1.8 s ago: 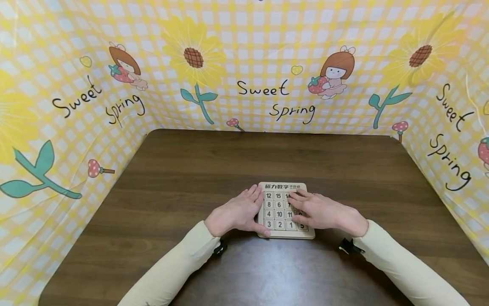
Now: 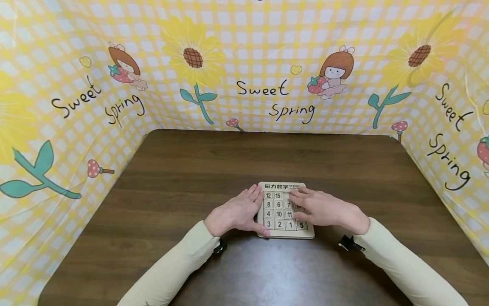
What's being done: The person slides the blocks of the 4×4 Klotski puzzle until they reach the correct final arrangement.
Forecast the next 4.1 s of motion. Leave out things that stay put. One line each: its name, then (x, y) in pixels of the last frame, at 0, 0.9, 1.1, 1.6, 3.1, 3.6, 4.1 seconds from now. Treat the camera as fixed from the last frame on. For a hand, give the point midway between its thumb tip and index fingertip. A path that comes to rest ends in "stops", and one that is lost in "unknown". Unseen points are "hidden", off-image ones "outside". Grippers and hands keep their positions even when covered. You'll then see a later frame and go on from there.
right hand: (282, 205) (271, 206) (273, 206) (278, 205) (262, 206) (266, 206) (270, 206)

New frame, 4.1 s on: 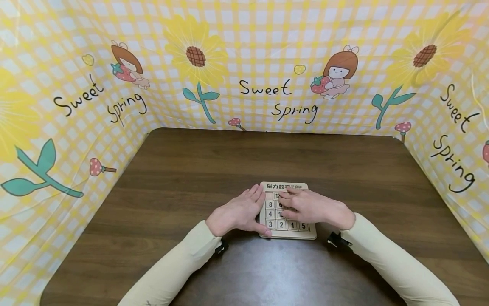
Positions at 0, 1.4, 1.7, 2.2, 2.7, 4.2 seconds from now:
right hand: (272, 206) (267, 212) (266, 210) (265, 208) (266, 204) (267, 225)

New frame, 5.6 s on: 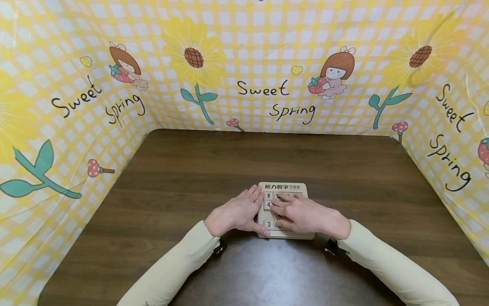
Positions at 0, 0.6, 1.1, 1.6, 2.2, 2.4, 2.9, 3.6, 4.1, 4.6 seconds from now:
wooden number tile 3: (269, 224) (269, 224) (269, 224) (269, 222) (268, 217) stops
right hand: (265, 214) (266, 228) (266, 236) (265, 233) (266, 227) (266, 225) (269, 226) (276, 236) unknown

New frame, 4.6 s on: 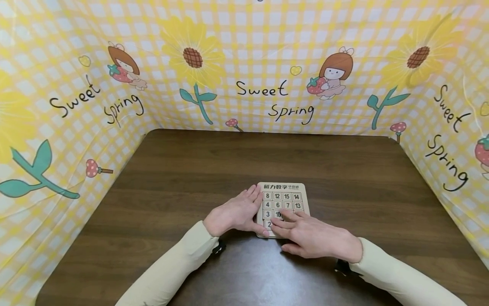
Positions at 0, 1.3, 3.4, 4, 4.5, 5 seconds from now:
right hand: (268, 236) (283, 230) (276, 236) (294, 232) (298, 238) (294, 238)

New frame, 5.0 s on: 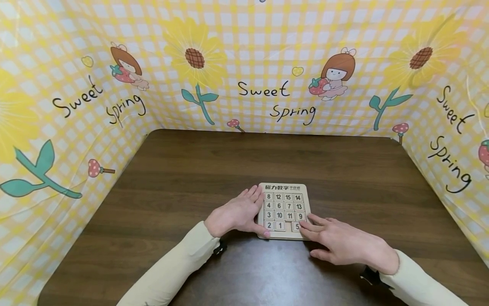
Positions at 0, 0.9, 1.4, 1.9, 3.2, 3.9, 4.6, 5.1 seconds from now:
wooden number tile 9: (300, 216) hidden hidden (301, 222) (302, 227) stops
wooden number tile 13: (299, 207) (299, 207) (299, 207) (299, 207) (299, 207) (299, 208) (300, 216) (300, 217)

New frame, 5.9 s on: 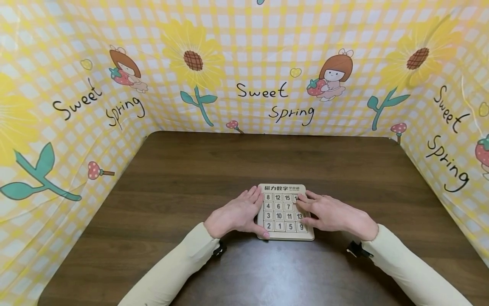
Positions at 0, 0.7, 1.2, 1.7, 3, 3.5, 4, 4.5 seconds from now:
right hand: (290, 210) (291, 218) (284, 211) (282, 208) (286, 207) (292, 208) (279, 207) (272, 209)

